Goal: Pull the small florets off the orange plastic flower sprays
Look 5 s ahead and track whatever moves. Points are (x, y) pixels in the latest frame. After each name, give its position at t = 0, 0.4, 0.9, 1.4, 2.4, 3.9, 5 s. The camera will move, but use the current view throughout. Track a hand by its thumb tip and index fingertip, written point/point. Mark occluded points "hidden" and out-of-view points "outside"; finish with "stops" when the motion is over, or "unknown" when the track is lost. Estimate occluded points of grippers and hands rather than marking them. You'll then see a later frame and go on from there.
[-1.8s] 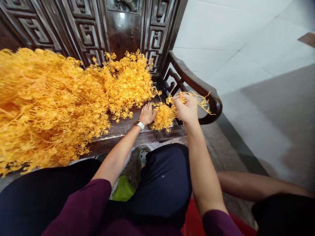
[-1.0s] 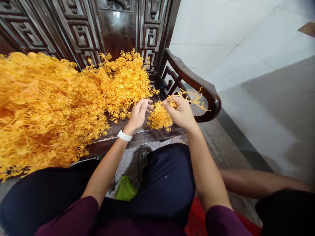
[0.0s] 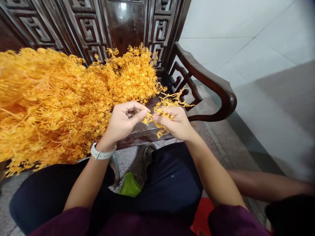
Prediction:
orange plastic flower spray: (168, 109) (166, 108) (172, 103) (183, 102) (196, 101) (178, 106) (178, 106)
left hand: (153, 112)/(149, 114) (156, 114)/(153, 116) (153, 115)/(155, 118) (154, 117)/(159, 120) (152, 124)/(153, 126) (155, 113)/(153, 113) (160, 118)/(155, 120)
right hand: (153, 117)/(157, 125) (153, 118)/(163, 125) (155, 119)/(165, 125) (157, 120)/(165, 125) (170, 110)/(172, 116) (158, 116)/(156, 118) (159, 120)/(159, 122)

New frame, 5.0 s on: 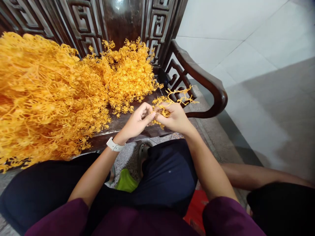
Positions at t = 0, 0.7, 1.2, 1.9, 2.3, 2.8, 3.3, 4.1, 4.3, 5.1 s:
orange plastic flower spray: (174, 102) (177, 103) (179, 101) (183, 97) (163, 109) (143, 104) (136, 117) (138, 126) (136, 122) (139, 136)
left hand: (157, 113)/(152, 115) (152, 117)/(147, 125) (147, 120)/(149, 119) (151, 108)/(152, 106) (151, 118)/(150, 108) (125, 109)/(128, 106) (125, 106)/(130, 104) (131, 120)/(132, 113) (132, 121)/(132, 116) (132, 124)/(131, 117)

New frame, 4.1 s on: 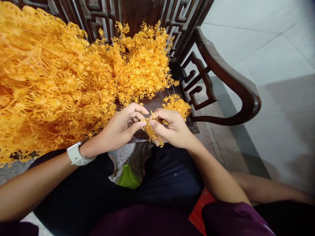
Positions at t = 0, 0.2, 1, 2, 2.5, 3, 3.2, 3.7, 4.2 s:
orange plastic flower spray: (155, 131) (152, 126) (156, 144) (182, 135) (184, 138) (165, 134) (161, 132) (155, 132) (152, 131)
left hand: (148, 124)/(148, 116) (148, 125)/(149, 120) (149, 130)/(149, 121) (147, 125)/(146, 125) (154, 127)/(152, 120) (165, 135)/(157, 129) (155, 130)/(150, 124) (152, 132)/(153, 118) (146, 130)/(151, 110)
right hand: (149, 123)/(151, 128) (150, 126)/(148, 125) (150, 132)/(149, 135) (176, 112)/(174, 113) (174, 118)/(173, 120) (174, 117)/(169, 119) (174, 116)/(168, 117) (169, 119)/(163, 118) (156, 134)/(154, 116)

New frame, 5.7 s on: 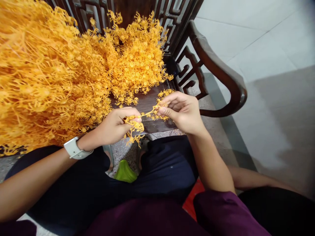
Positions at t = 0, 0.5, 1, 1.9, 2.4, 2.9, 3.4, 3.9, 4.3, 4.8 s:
orange plastic flower spray: (139, 123) (138, 142) (133, 131) (132, 127) (131, 123) (126, 125) (111, 131) (123, 122) (132, 126) (134, 124)
small orange plastic floret: hidden hidden (145, 123) (144, 123) (144, 120) (142, 125) (155, 153) hidden hidden hidden
left hand: (140, 120)/(137, 128) (140, 134)/(133, 141) (144, 120)/(140, 126) (142, 119)/(136, 128) (142, 119)/(136, 126) (141, 116)/(133, 128) (124, 104)/(117, 105) (139, 110)/(134, 117) (144, 120)/(141, 123) (146, 127)/(140, 123)
right hand: (157, 109)/(162, 105) (193, 80)/(202, 83) (174, 99)/(176, 91) (173, 100)/(173, 92) (145, 129)/(141, 114) (143, 123)/(146, 125) (151, 146)/(153, 148) (164, 105)/(161, 103) (151, 117)/(147, 108) (145, 125)/(142, 122)

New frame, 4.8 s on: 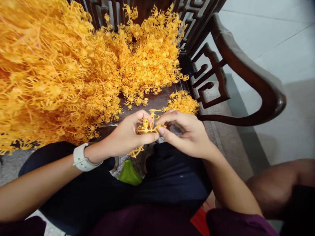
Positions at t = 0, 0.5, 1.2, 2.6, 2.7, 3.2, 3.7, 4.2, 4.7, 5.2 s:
orange plastic flower spray: (146, 129) (149, 131) (150, 126) (144, 124) (144, 123) (145, 124) (158, 129) (168, 127) (172, 127) (176, 125)
left hand: (159, 134)/(152, 128) (163, 127)/(155, 137) (161, 127)/(150, 136) (157, 127)/(152, 114) (157, 128)/(152, 114) (156, 129)/(153, 116) (160, 128)/(157, 122) (161, 122)/(153, 122) (159, 121)/(152, 121) (166, 133)/(163, 121)
right hand: (159, 131)/(156, 128) (166, 126)/(171, 124) (159, 130)/(163, 118) (185, 104)/(184, 103) (184, 106)/(183, 106) (182, 108)/(181, 109) (149, 133)/(146, 117) (160, 122)/(165, 116) (170, 125)/(174, 115) (163, 131)/(174, 124)

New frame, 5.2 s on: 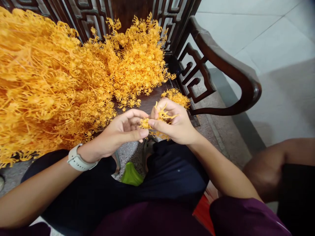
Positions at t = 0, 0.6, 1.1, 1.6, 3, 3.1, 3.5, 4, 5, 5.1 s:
orange plastic flower spray: (159, 121) (158, 120) (149, 123) (150, 132) (154, 122) (163, 111) (173, 120) (172, 119) (175, 111) (174, 112)
small orange plastic floret: hidden hidden hidden (138, 122) (115, 114) (109, 107) (143, 115) hidden hidden hidden
left hand: (149, 129)/(149, 119) (150, 131)/(146, 125) (140, 119)/(139, 118) (139, 116)/(134, 128) (124, 106)/(124, 118) (119, 101)/(119, 111) (143, 118)/(146, 112) (154, 108)/(156, 114) (134, 119)/(135, 121) (135, 118)/(137, 119)
right hand: (147, 127)/(158, 120) (155, 110)/(164, 109) (146, 118)/(144, 116) (138, 135)/(146, 136) (151, 112)/(165, 122) (162, 100)/(171, 112) (174, 102)/(176, 109) (163, 116)/(166, 113) (169, 104)/(177, 101) (168, 105)/(175, 102)

